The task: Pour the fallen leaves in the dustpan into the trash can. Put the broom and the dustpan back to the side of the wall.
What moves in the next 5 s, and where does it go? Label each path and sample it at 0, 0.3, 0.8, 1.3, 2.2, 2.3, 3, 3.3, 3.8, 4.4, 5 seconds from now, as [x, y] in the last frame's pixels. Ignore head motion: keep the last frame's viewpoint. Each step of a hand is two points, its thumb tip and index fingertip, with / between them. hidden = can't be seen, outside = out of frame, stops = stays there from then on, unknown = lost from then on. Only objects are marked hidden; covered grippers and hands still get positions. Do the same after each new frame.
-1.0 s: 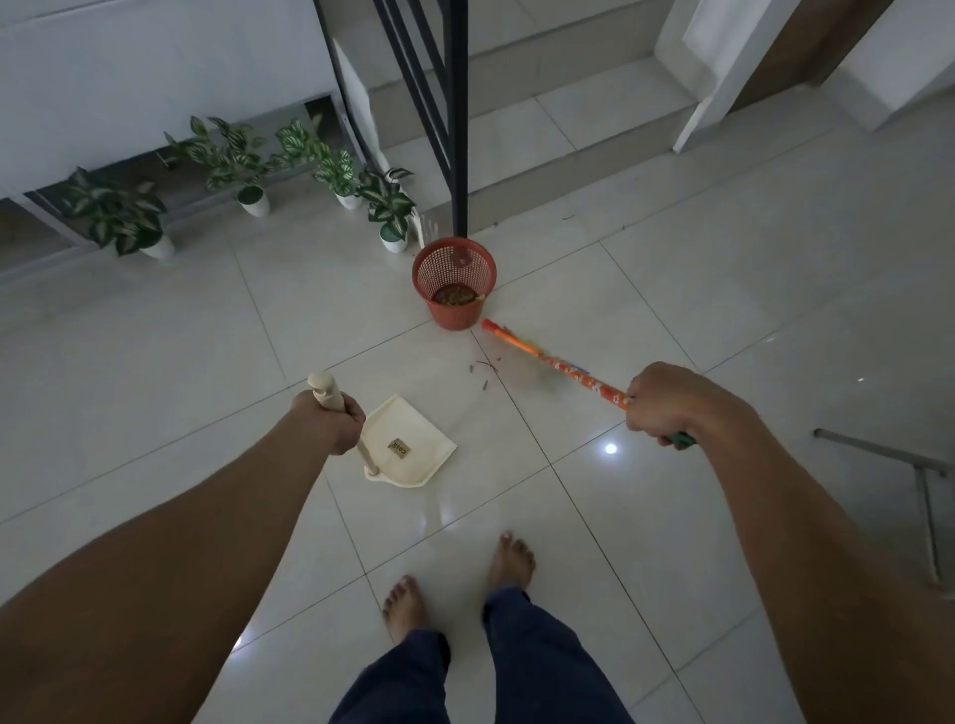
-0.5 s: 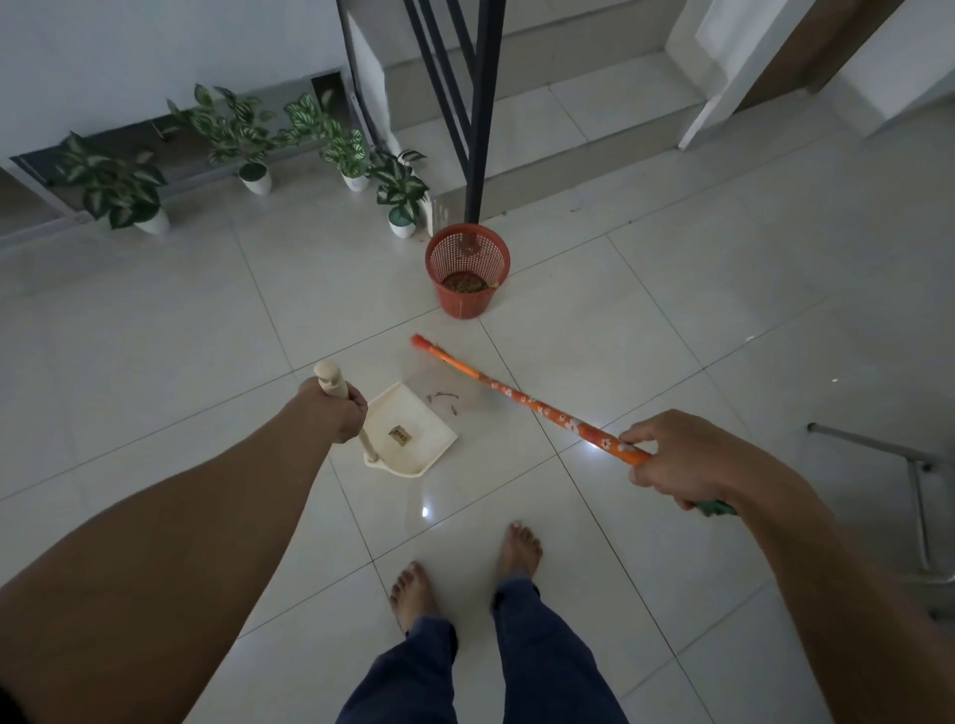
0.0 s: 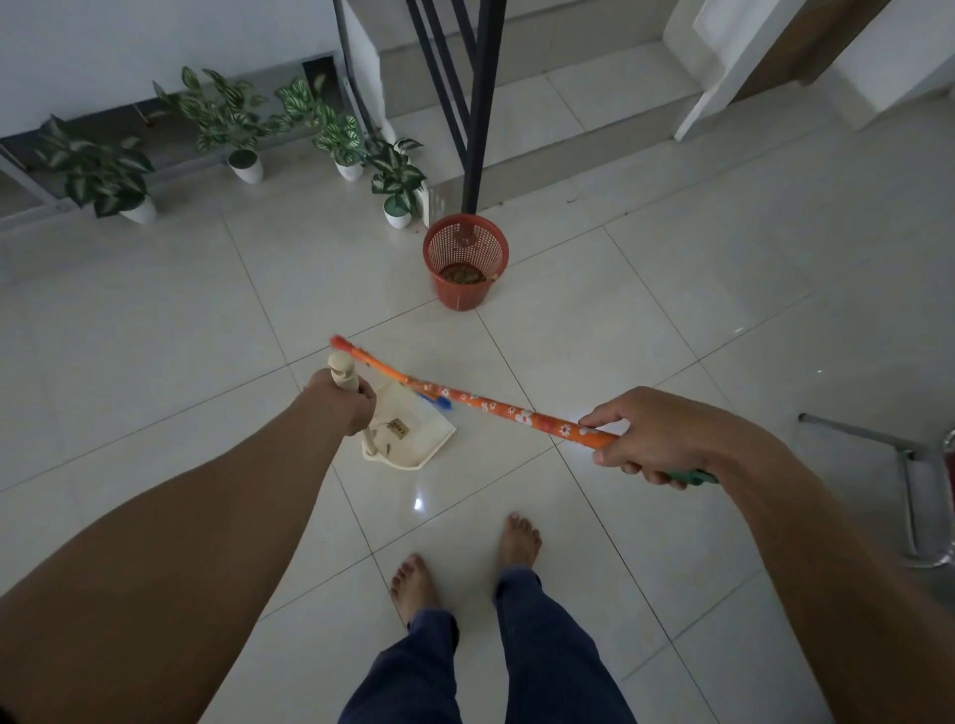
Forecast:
cream long-handled dustpan: hidden hidden [324, 461] [213, 443] [399, 194] [421, 204] [512, 166] [522, 168] [472, 162] [50, 378] outside
orange broom with multicolored bristles: [500, 409] [480, 406] [417, 389] [354, 361] [612, 282] [634, 284] [675, 259] [687, 251] [670, 232] [148, 379] outside
small bunch of dry leaves: [386, 439] [353, 452] [307, 469] [197, 446] [393, 232] [416, 247] hidden hidden hidden hidden hidden
right hand: [601, 454]/[577, 417] [560, 457]/[546, 424] [505, 440]/[491, 426] [448, 407]/[435, 391] [686, 358]/[669, 351] [707, 369]/[690, 361] [708, 306]/[695, 306] [717, 295]/[703, 296] [700, 278]/[682, 273] [199, 413]/[180, 407] outside

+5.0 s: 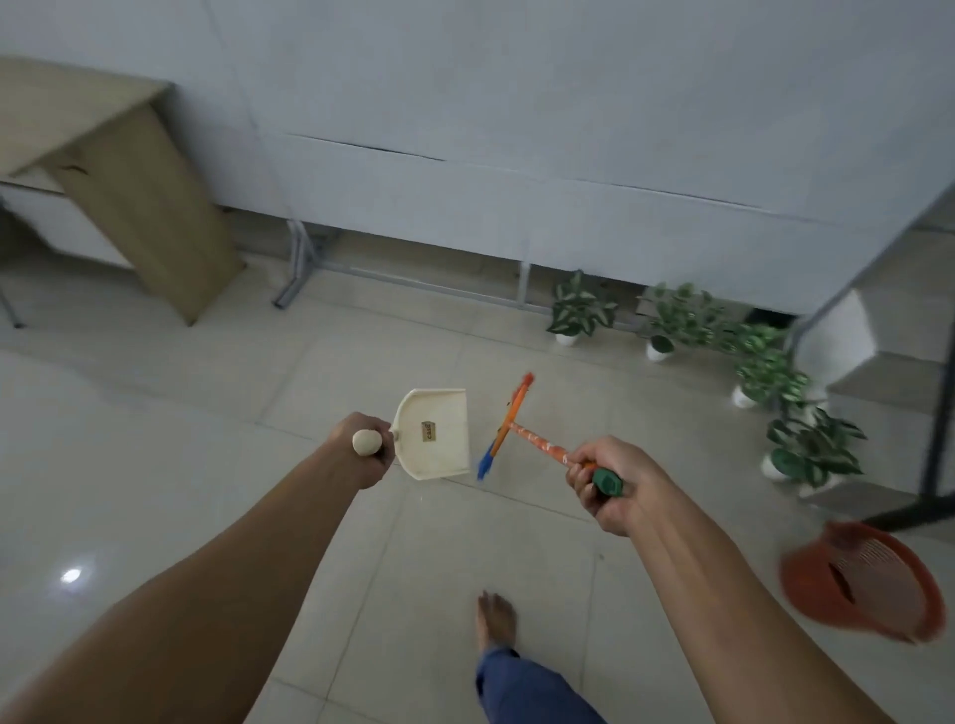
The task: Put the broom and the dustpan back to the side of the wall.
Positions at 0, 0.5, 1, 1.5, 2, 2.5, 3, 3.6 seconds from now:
cream long-handled dustpan: [427, 434] [333, 298] [321, 215] [332, 159] [357, 206] [350, 178] [343, 147] [339, 155]
orange broom with multicolored bristles: [543, 443] [436, 262] [382, 174] [360, 112] [344, 90] [338, 88] [349, 112] [350, 124]
left hand: [389, 439]/[385, 433] [299, 299]/[294, 292] [285, 198]/[281, 190] [309, 137]/[309, 137] [343, 194]/[357, 216] unknown
right hand: [570, 468]/[559, 461] [458, 264]/[449, 264] [399, 170]/[394, 170] [371, 91]/[358, 92] [343, 70]/[352, 89] [341, 71]/[346, 84] [354, 79]/[357, 92] [353, 83]/[362, 91]

